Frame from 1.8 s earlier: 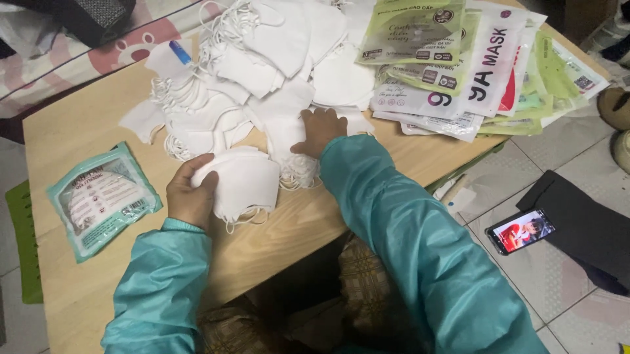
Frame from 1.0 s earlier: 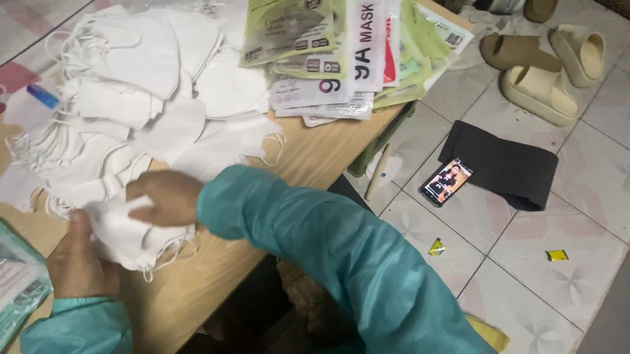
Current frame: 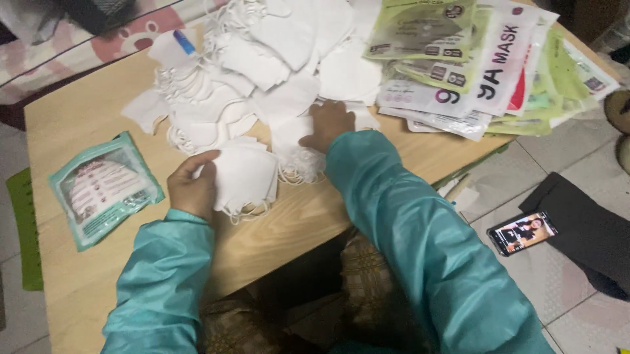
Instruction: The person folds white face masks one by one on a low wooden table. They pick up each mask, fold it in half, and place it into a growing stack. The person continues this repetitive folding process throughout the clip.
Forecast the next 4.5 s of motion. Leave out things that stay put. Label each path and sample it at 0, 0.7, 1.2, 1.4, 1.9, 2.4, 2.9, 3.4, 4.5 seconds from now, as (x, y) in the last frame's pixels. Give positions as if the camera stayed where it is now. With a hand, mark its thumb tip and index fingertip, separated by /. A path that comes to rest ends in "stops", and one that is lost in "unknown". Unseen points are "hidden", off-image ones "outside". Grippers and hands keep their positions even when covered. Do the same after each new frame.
white face mask: (294, 141) (275, 118) (245, 172) (248, 176) (250, 180) hidden hidden hidden hidden
white face mask: hidden hidden hidden (299, 143) (301, 141) (263, 140) (248, 176) (250, 176) hidden
white face mask: hidden hidden hidden hidden hidden hidden hidden (297, 143) (248, 176)
left hand: (211, 166)/(214, 152) (213, 165)/(219, 154) (216, 157)/(214, 155) (222, 158)/(221, 155) (225, 164)/(223, 161) (210, 159)/(216, 154) (217, 161)/(203, 142) (219, 167)/(231, 155) (222, 164)/(221, 145)
right hand: (300, 140)/(313, 112) (290, 95)/(289, 92) (262, 141)/(263, 135) (298, 142)/(307, 114) (313, 133)/(317, 127) (281, 125)/(282, 125) (271, 145)/(274, 143) (312, 138)/(310, 135) (304, 146)/(309, 128)

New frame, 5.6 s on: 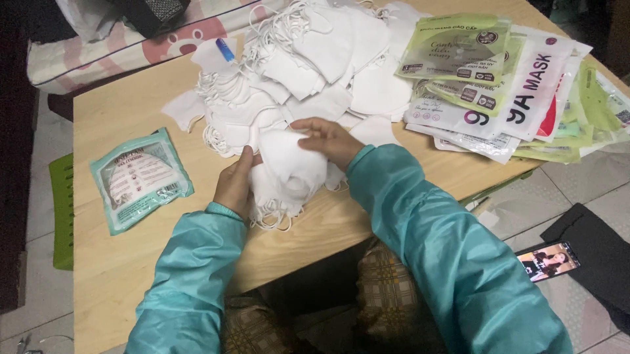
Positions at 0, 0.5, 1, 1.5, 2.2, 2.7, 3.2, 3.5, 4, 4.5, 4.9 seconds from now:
stack of white face masks: (278, 194) (281, 184) (270, 185) (267, 190) (266, 184) (271, 184) (275, 185) (277, 186) (281, 193) stops
white face mask: (291, 159) (281, 170) (269, 174) (267, 159) (265, 175) (269, 176) (275, 178) (277, 176) hidden hidden hidden
white face mask: hidden hidden hidden hidden (313, 147) (320, 146) (311, 120) (312, 121) (291, 171) (293, 176) (296, 176)
left hand: (254, 145)/(268, 154) (256, 154)/(265, 154) (248, 151)/(254, 165) (246, 162)/(247, 157) (246, 160)/(238, 155) (252, 167)/(245, 144) (249, 167)/(251, 157) (246, 158)/(245, 152) (261, 151)/(273, 154) (270, 166)/(271, 162) (276, 165)/(275, 160)
right hand: (298, 143)/(291, 125) (294, 155)/(288, 139) (282, 157)/(277, 148) (294, 135)/(288, 132) (315, 152)/(322, 136) (324, 156)/(332, 141) (314, 123)/(321, 111) (316, 115)/(321, 101) (283, 157)/(287, 147) (284, 161)/(289, 154) (287, 158)/(290, 152)

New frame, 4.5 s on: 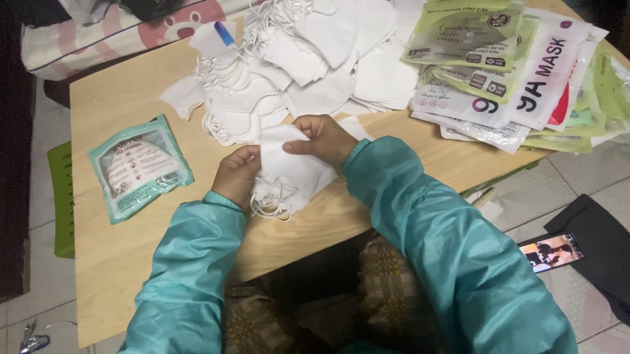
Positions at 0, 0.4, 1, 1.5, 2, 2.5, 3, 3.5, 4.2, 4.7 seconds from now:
stack of white face masks: (282, 184) (283, 184) (283, 179) (277, 170) (281, 172) (279, 178) (279, 171) (275, 173) (279, 176) (282, 173)
white face mask: (292, 165) (295, 166) (295, 159) (277, 161) (281, 164) hidden hidden hidden hidden hidden
white face mask: hidden hidden hidden (322, 143) (326, 144) (288, 136) (278, 161) (274, 163) hidden hidden
white face mask: hidden hidden hidden hidden hidden hidden (334, 153) (332, 147) (281, 154) (284, 161)
left hand: (269, 155)/(270, 151) (274, 154)/(274, 149) (259, 145)/(265, 152) (258, 155)/(244, 138) (261, 158)/(261, 146) (242, 131)/(255, 139) (256, 151)/(254, 152) (249, 157)/(248, 158) (235, 138)/(247, 127) (257, 155)/(268, 146)
right hand: (283, 150)/(288, 143) (285, 146)/(288, 141) (290, 140)/(296, 134) (325, 135)/(332, 124) (351, 141)/(340, 137) (303, 118)/(310, 119) (323, 123)/(332, 120) (345, 143)/(348, 133) (296, 133)/(297, 127) (331, 145)/(341, 121)

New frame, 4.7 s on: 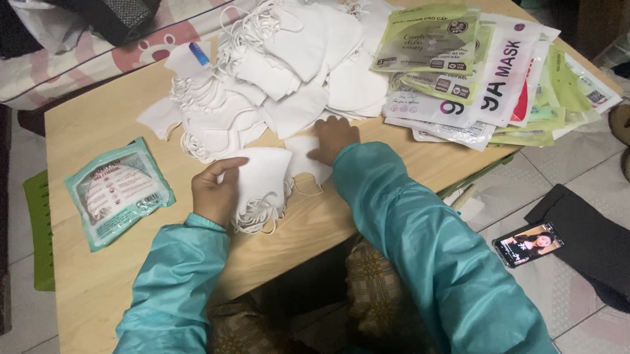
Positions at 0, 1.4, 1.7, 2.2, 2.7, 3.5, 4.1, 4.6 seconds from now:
stack of white face masks: (262, 185) (265, 191) (280, 182) (339, 142) stops
small bunch of white face masks: (308, 159) (187, 154) (204, 157) (235, 157) (249, 169) (249, 171) (247, 174) (255, 186)
white face mask: hidden hidden hidden hidden hidden (321, 135) (323, 134) (259, 173)
left hand: (236, 169)/(246, 160) (173, 158)/(178, 163) (191, 160)/(188, 145) (229, 161)/(219, 152) (238, 169)/(230, 145) (237, 168)/(234, 152) (239, 166)/(237, 153) (245, 159)/(246, 154)
right hand: (309, 154)/(319, 130) (233, 230)/(216, 184) (269, 196)/(247, 188) (317, 173)/(317, 144) (324, 107)/(317, 96) (335, 142)/(327, 137) (343, 130)/(329, 124) (265, 149)/(266, 146)

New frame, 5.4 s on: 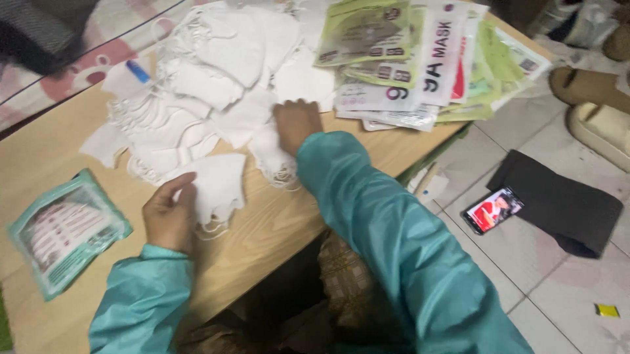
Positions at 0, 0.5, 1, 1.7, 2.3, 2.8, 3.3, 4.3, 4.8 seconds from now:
white face mask: (272, 145) (215, 187) (208, 185) (212, 187) hidden hidden hidden hidden hidden
white face mask: hidden hidden (272, 140) (270, 141) (214, 187) (212, 186) hidden hidden hidden
white face mask: hidden hidden hidden hidden hidden (271, 145) (216, 152) (214, 184) hidden
white face mask: hidden hidden hidden hidden hidden hidden hidden (271, 144) (233, 144)
left hand: (187, 186)/(185, 173) (191, 178)/(192, 169) (184, 189)/(165, 170) (185, 187)/(182, 174) (184, 183)/(186, 182) (184, 188)/(170, 176) (169, 175)/(178, 174) (188, 189)/(170, 166) (173, 177)/(183, 177)
right hand: (278, 131)/(278, 115) (213, 164)/(215, 159) (268, 149)/(280, 128) (281, 127)/(277, 122) (241, 156)/(239, 153) (294, 146)/(283, 145) (244, 139)/(230, 134) (292, 155)/(280, 157) (262, 150)/(248, 146)

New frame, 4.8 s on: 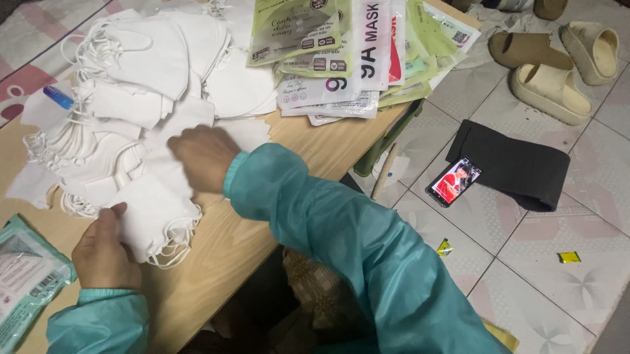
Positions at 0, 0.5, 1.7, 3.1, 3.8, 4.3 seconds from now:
small bunch of white face masks: (157, 219) (161, 223) (165, 228) (168, 223) (172, 211) (169, 208)
white face mask: (169, 162) (158, 213) hidden hidden hidden hidden
white face mask: hidden (236, 143) (146, 210) hidden hidden hidden
white face mask: hidden hidden hidden (160, 165) (168, 200) (165, 198)
white face mask: hidden hidden hidden hidden (237, 139) (219, 154)
left hand: (107, 210)/(120, 206) (123, 213)/(123, 215) (102, 203)/(127, 196) (111, 207)/(134, 204) (127, 210)/(128, 210) (133, 209)/(127, 212)
right hand: (204, 163)/(188, 161) (183, 185)/(165, 183) (168, 190)/(160, 184) (171, 170)/(163, 171) (191, 167)/(182, 162) (232, 159)/(226, 151)

